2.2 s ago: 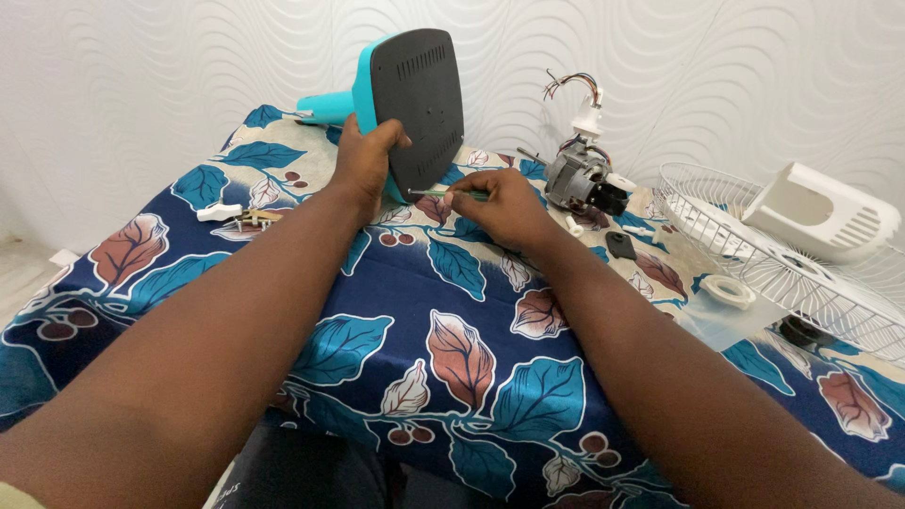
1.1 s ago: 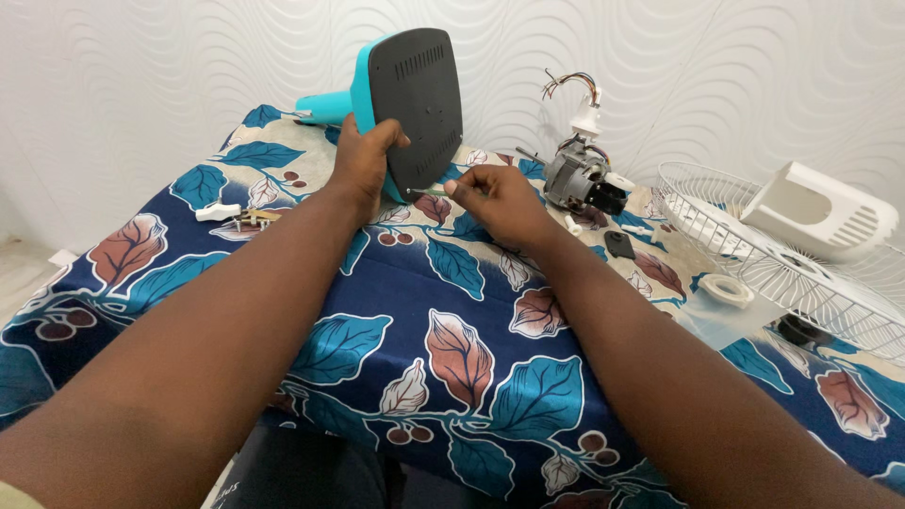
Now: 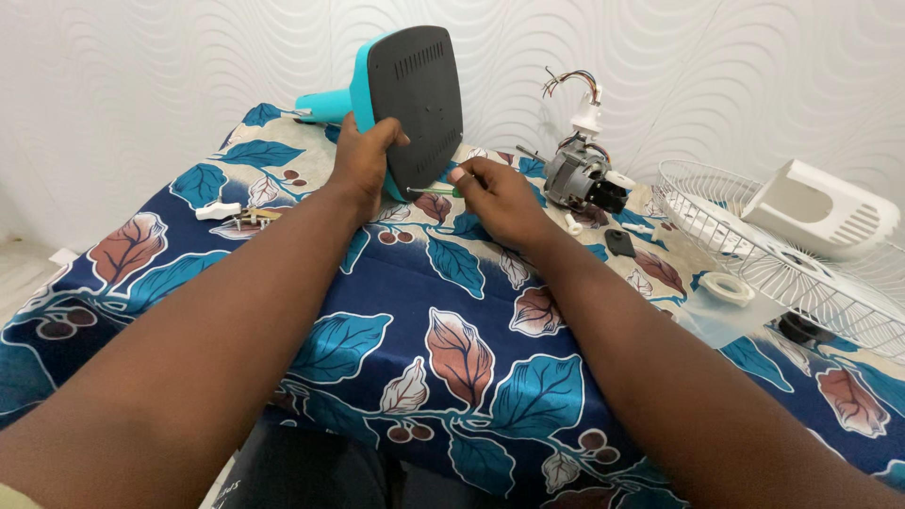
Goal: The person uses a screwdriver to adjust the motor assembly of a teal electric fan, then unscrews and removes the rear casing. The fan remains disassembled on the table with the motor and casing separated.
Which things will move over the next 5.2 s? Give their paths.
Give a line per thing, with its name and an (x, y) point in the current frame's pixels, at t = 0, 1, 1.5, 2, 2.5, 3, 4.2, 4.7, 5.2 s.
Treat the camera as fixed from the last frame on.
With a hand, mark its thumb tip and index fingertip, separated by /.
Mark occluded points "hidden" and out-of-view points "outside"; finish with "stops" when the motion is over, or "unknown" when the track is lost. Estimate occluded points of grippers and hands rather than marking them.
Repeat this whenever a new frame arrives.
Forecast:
teal fan base with black bottom plate: (412, 110) (413, 109) (421, 112) (417, 111) (417, 113) (420, 113) (422, 112) (422, 112) (435, 111)
right hand: (453, 177)/(453, 184) (444, 207)/(445, 181) (444, 206)/(447, 195) (445, 205)/(449, 198) (448, 204)/(447, 194) (449, 206)/(448, 197) (436, 205)/(443, 202) (427, 209)/(441, 200) (422, 205)/(431, 195)

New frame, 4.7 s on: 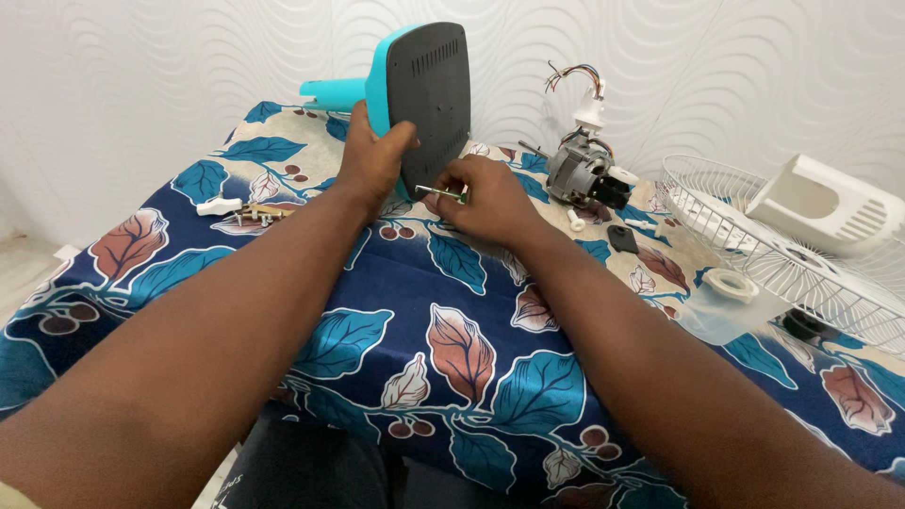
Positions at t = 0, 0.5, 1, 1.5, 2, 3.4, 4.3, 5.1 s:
green-handled screwdriver: (447, 194) (439, 181) (439, 179) (438, 175) (436, 176) (478, 165) (495, 161) (489, 168)
left hand: (409, 127)/(399, 104) (421, 134)/(406, 101) (423, 135)/(408, 102) (422, 136)/(409, 101) (421, 137)/(409, 111) (401, 114)/(347, 61) (452, 169)/(453, 171) (409, 197)/(400, 192)
right hand: (429, 204)/(443, 195) (424, 200)/(433, 191) (428, 207)/(439, 201) (425, 203)/(438, 197) (425, 204)/(443, 196) (455, 179)/(455, 168) (460, 173)/(481, 153) (468, 174)/(480, 156)

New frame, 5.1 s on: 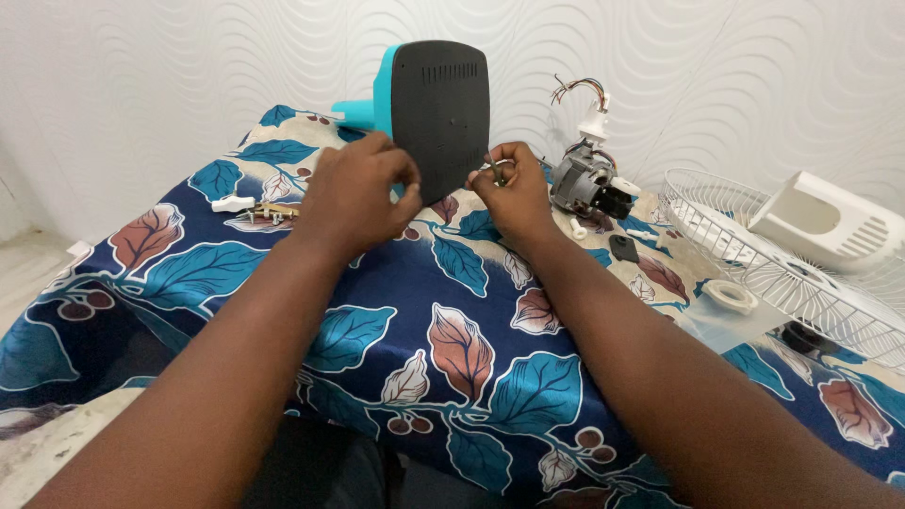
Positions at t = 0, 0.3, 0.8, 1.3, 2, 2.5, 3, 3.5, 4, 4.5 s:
teal fan base with black bottom plate: (436, 120) (436, 120) (436, 120) (436, 120) (436, 120) (436, 120) (445, 121) (413, 124) stops
green-handled screwdriver: (496, 171) (494, 172) (492, 173) (492, 173) (491, 173) (500, 162) (505, 155) (502, 168) (504, 184) (508, 185)
left hand: (418, 195)/(410, 190) (344, 208)/(345, 206) (262, 215)/(277, 205) (260, 213)/(273, 210) (275, 227)/(275, 200) (327, 180)/(314, 161) (434, 159)/(399, 141) (389, 118)/(344, 136) (377, 100)/(355, 113) (371, 107)/(376, 113)
right hand: (476, 176)/(488, 159) (475, 177)/(487, 161) (473, 180)/(484, 164) (473, 180)/(484, 164) (474, 181)/(481, 167) (487, 178)/(479, 172) (493, 161)/(490, 152) (502, 175)/(509, 166) (509, 177)/(509, 194) (514, 176)/(513, 196)

